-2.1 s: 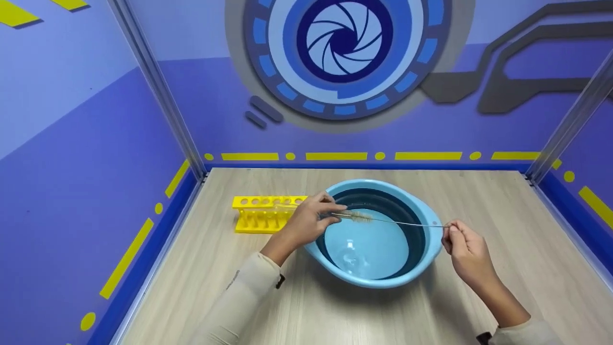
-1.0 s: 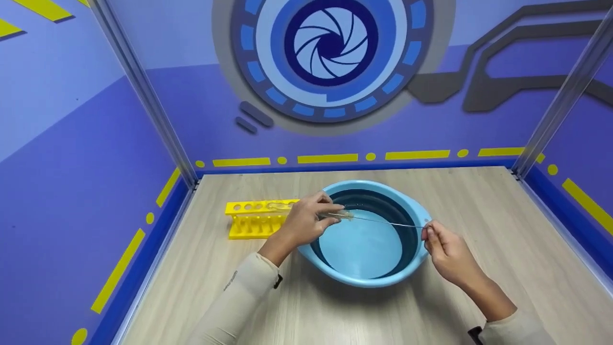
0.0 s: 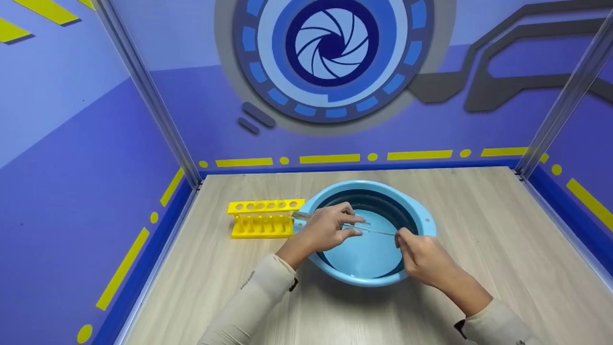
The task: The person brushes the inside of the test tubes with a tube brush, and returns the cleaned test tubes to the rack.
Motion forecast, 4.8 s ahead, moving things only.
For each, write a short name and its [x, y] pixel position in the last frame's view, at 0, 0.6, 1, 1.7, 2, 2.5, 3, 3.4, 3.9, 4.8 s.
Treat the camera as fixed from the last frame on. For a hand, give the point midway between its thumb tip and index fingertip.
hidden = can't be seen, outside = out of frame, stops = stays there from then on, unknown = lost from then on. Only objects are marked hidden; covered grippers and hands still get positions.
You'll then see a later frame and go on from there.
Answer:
clear glass test tube: [330, 221] [331, 222] [331, 217] [330, 226] [326, 230] [320, 225] [298, 220] [293, 218] [295, 214] [292, 225]
wire tube brush with tan bristles: [351, 227] [350, 227] [349, 223] [349, 232] [347, 237] [352, 234] [367, 234] [375, 229] [386, 228] [387, 227]
left hand: [368, 231] [371, 229] [371, 226] [365, 239] [356, 242] [349, 238] [331, 230] [330, 227] [333, 219] [330, 228]
right hand: [399, 247] [396, 244] [399, 243] [399, 254] [398, 259] [403, 255] [420, 253] [432, 246] [443, 247] [442, 232]

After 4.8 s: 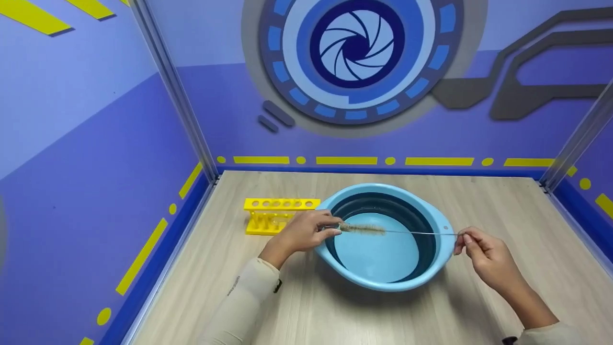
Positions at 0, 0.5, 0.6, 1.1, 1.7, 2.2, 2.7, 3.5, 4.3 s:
clear glass test tube: [307, 224] [309, 225] [309, 225] [303, 223] [308, 221] [316, 220] [319, 220] [337, 224] [339, 222]
wire tube brush with tan bristles: [404, 232] [408, 232] [408, 231] [399, 231] [400, 235] [387, 233] [377, 229] [357, 230] [356, 230]
left hand: [346, 230] [348, 232] [347, 231] [340, 228] [346, 228] [354, 229] [359, 227] [374, 232] [376, 235]
right hand: [461, 241] [471, 240] [471, 239] [458, 243] [461, 251] [446, 252] [431, 246] [406, 249] [401, 253]

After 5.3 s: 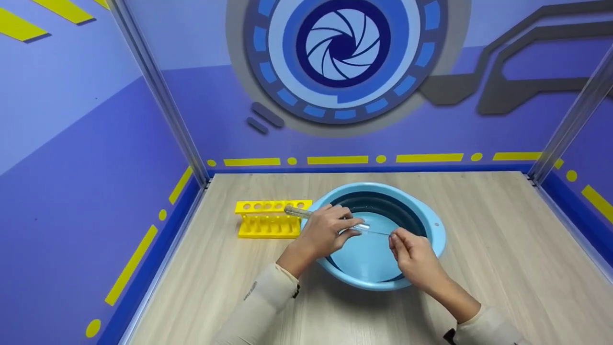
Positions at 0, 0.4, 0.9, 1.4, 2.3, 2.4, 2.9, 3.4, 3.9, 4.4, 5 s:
clear glass test tube: [327, 218] [325, 221] [326, 219] [332, 218] [325, 224] [325, 224] [322, 226] [320, 224] [316, 223] [297, 224] [298, 219]
wire tube brush with tan bristles: [344, 224] [343, 228] [342, 225] [349, 224] [342, 228] [342, 228] [342, 230] [339, 228] [337, 226] [355, 229] [376, 226]
left hand: [366, 231] [364, 236] [363, 229] [369, 230] [364, 239] [364, 240] [361, 237] [358, 234] [351, 230] [335, 229] [334, 226]
right hand: [392, 246] [393, 245] [390, 244] [396, 246] [393, 241] [394, 241] [395, 243] [395, 243] [393, 242] [415, 238] [437, 236]

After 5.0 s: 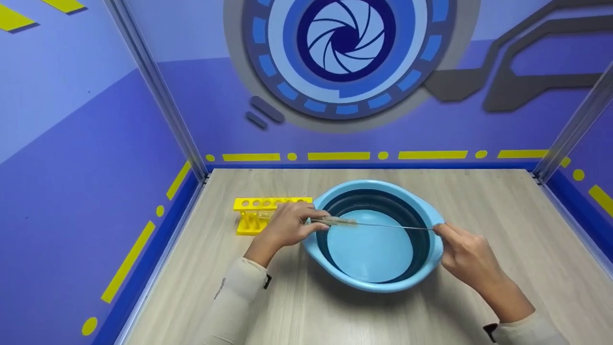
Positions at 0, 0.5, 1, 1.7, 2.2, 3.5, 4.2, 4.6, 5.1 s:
clear glass test tube: [297, 218] [295, 217] [294, 211] [299, 217] [310, 220] [335, 224] [332, 224] stops
wire tube brush with tan bristles: [377, 225] [384, 228] [386, 229] [390, 232] [376, 232] [354, 231] [350, 229] stops
left hand: [334, 225] [330, 224] [330, 219] [337, 224] [349, 230] [375, 235] [373, 235] stops
right hand: [440, 237] [447, 241] [446, 249] [449, 246] [434, 248] [403, 255] [401, 250] [400, 245] [400, 254]

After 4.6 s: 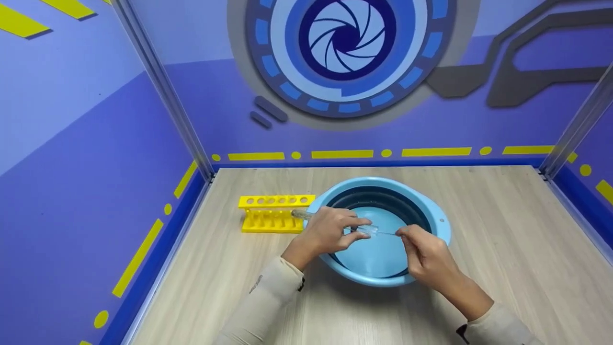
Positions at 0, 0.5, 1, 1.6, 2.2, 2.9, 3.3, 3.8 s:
clear glass test tube: [333, 221] [333, 222] [333, 223] [330, 223] [319, 221] [315, 216] [311, 210] [309, 213]
wire tube brush with tan bristles: [351, 226] [350, 228] [350, 230] [349, 230] [358, 232] [382, 234] [386, 233] [395, 239]
left hand: [375, 233] [373, 235] [373, 237] [367, 234] [356, 231] [349, 226] [347, 222] [345, 221]
right hand: [401, 240] [401, 249] [403, 254] [399, 251] [412, 256] [439, 257] [442, 258] [452, 267]

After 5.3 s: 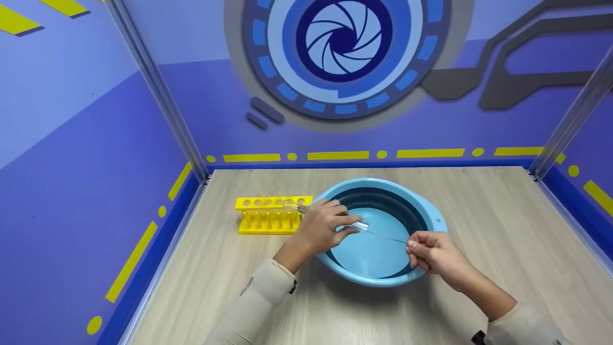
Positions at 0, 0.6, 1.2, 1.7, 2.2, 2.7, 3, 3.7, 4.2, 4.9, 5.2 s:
clear glass test tube: [326, 216] [329, 226] [326, 231] [305, 235] [295, 227] [278, 223] [280, 214] [295, 187] [294, 192] [293, 190] [293, 196]
wire tube brush with tan bristles: [357, 227] [347, 231] [344, 234] [359, 241] [372, 236] [392, 230] [391, 235] [381, 238] [380, 238] [380, 235] [380, 233]
left hand: [365, 229] [368, 237] [365, 242] [343, 243] [331, 234] [313, 227] [310, 216] [306, 185] [305, 178] stops
right hand: [408, 252] [397, 241] [399, 243] [421, 248] [436, 244] [448, 240] [441, 239] [422, 241] [423, 240] [424, 235] [426, 230]

